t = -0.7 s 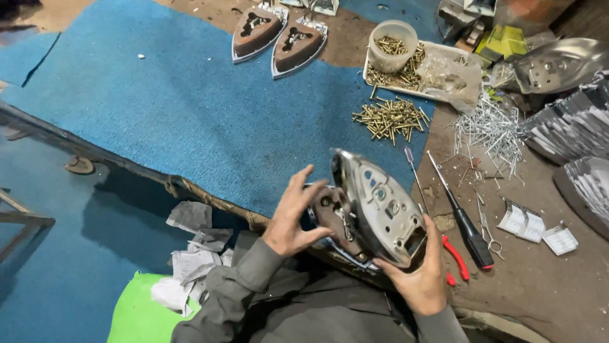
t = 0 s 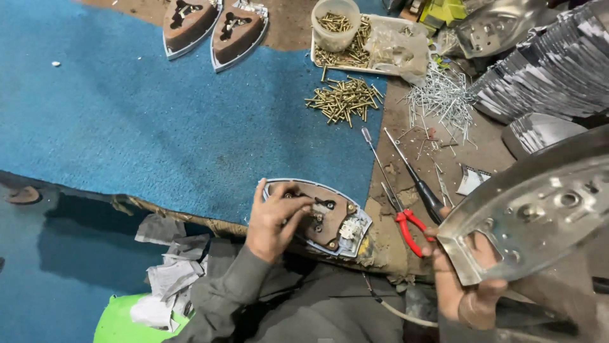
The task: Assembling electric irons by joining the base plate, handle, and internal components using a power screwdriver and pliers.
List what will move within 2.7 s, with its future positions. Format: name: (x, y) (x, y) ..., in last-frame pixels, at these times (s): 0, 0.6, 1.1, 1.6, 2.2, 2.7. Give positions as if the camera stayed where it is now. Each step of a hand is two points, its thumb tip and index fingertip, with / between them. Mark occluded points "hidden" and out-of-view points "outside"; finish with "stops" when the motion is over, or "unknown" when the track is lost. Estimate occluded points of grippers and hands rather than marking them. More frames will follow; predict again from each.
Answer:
shiny metal iron cover: (533, 212) (329, 210) (326, 216) (328, 218) (324, 216) (312, 228)
iron base plate with brown weight: (319, 218) (310, 228) (307, 232) (310, 231) (310, 232) (299, 242)
left hand: (310, 210)/(316, 204) (303, 195)/(306, 191) (287, 212)/(264, 165) (281, 216)/(281, 176) (279, 210)/(280, 176) (269, 214)/(268, 179)
right hand: (502, 283)/(455, 214) (337, 260)/(377, 200) (337, 262)/(374, 200) (369, 224)/(365, 204) (334, 262)/(364, 203) (310, 272)/(355, 226)

